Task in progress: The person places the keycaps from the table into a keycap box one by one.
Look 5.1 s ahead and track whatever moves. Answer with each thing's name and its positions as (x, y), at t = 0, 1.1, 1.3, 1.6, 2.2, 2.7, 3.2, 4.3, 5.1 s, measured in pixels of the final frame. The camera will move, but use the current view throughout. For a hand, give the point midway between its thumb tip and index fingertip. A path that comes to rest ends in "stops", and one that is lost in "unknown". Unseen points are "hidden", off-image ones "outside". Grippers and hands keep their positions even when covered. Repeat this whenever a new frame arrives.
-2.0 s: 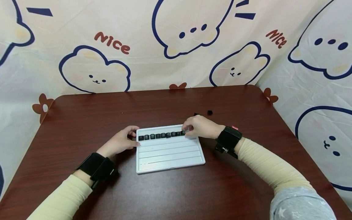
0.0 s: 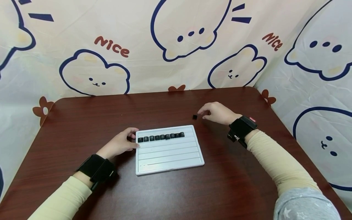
black keycap: hidden (207, 114) (208, 114) (208, 114) (204, 116) (200, 120) (195, 122) (192, 127) (187, 133)
right hand: (207, 116) (212, 114) (212, 115) (212, 114) (209, 117) (206, 121) (200, 123) (196, 128) (192, 135)

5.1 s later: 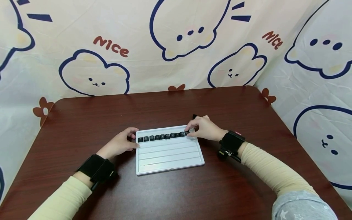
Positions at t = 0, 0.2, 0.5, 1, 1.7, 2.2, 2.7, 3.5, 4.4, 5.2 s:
right hand: (192, 134) (191, 135) (191, 135) (193, 134) (193, 134) (193, 134) (199, 124) (201, 116) (199, 117) (202, 117)

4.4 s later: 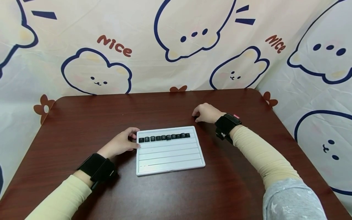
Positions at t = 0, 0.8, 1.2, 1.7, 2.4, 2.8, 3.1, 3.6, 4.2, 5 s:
black keycap: (196, 117) (200, 117) (200, 119) (199, 121) (198, 122) (197, 124) (197, 125) (197, 126) (195, 129) (193, 133)
right hand: (201, 119) (204, 118) (205, 120) (203, 123) (202, 124) (201, 126) (201, 127) (200, 128) (199, 131) (198, 136)

